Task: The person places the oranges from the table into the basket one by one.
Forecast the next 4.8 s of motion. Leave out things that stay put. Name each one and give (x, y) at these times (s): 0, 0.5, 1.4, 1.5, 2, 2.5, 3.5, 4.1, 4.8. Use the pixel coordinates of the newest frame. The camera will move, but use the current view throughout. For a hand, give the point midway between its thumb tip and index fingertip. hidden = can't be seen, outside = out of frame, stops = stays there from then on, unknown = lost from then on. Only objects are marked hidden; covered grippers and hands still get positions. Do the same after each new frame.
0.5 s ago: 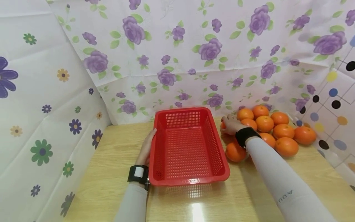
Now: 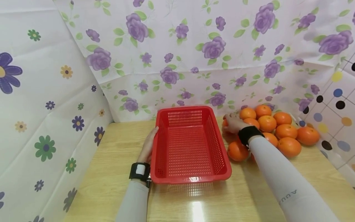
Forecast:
orange: hidden (229, 119) (221, 109) (220, 108) (213, 105) (203, 106) (186, 114) (182, 119) (177, 122)

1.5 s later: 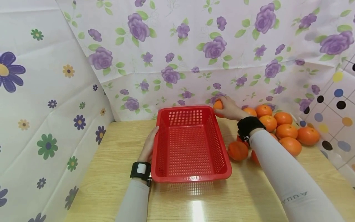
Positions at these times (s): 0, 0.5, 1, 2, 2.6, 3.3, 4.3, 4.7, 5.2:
orange: (220, 108) (214, 105) (203, 106) (187, 114) (182, 118) (177, 121) (173, 127) stops
right hand: (212, 106) (206, 104) (196, 105) (180, 114) (175, 118) (171, 119) (167, 126) stops

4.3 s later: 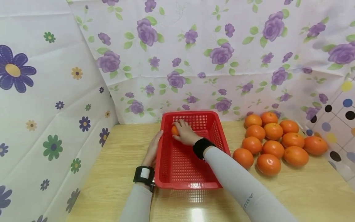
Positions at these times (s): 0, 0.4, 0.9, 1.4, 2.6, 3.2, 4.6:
right hand: (171, 130) (170, 131) (169, 130) (170, 125) (179, 113) (189, 110) (221, 113)

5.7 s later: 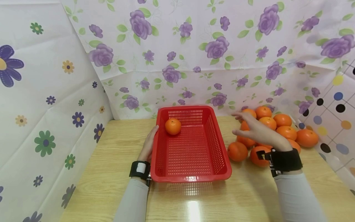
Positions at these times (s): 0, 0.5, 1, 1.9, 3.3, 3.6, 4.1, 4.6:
orange: (237, 152) (237, 152) (237, 152) (237, 151) (233, 151) (234, 150) (236, 145) (238, 138)
right hand: (230, 124) (232, 138) (243, 141) (234, 150) (228, 153) (225, 153) unknown

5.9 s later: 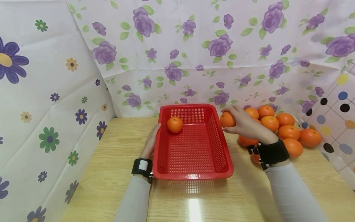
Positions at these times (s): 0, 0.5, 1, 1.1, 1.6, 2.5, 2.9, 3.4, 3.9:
orange: (229, 120) (219, 117) (209, 114) (207, 113) (196, 111) (189, 112) (190, 111) (190, 115) (191, 118)
right hand: (219, 120) (211, 117) (201, 114) (199, 113) (189, 111) (182, 112) (183, 110) (184, 113) (185, 116)

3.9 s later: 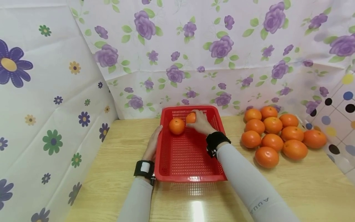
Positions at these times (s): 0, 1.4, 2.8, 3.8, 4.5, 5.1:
orange: (192, 120) (193, 125) (194, 126) stops
right hand: (187, 118) (188, 122) (187, 117) (190, 109) (194, 105) (202, 100)

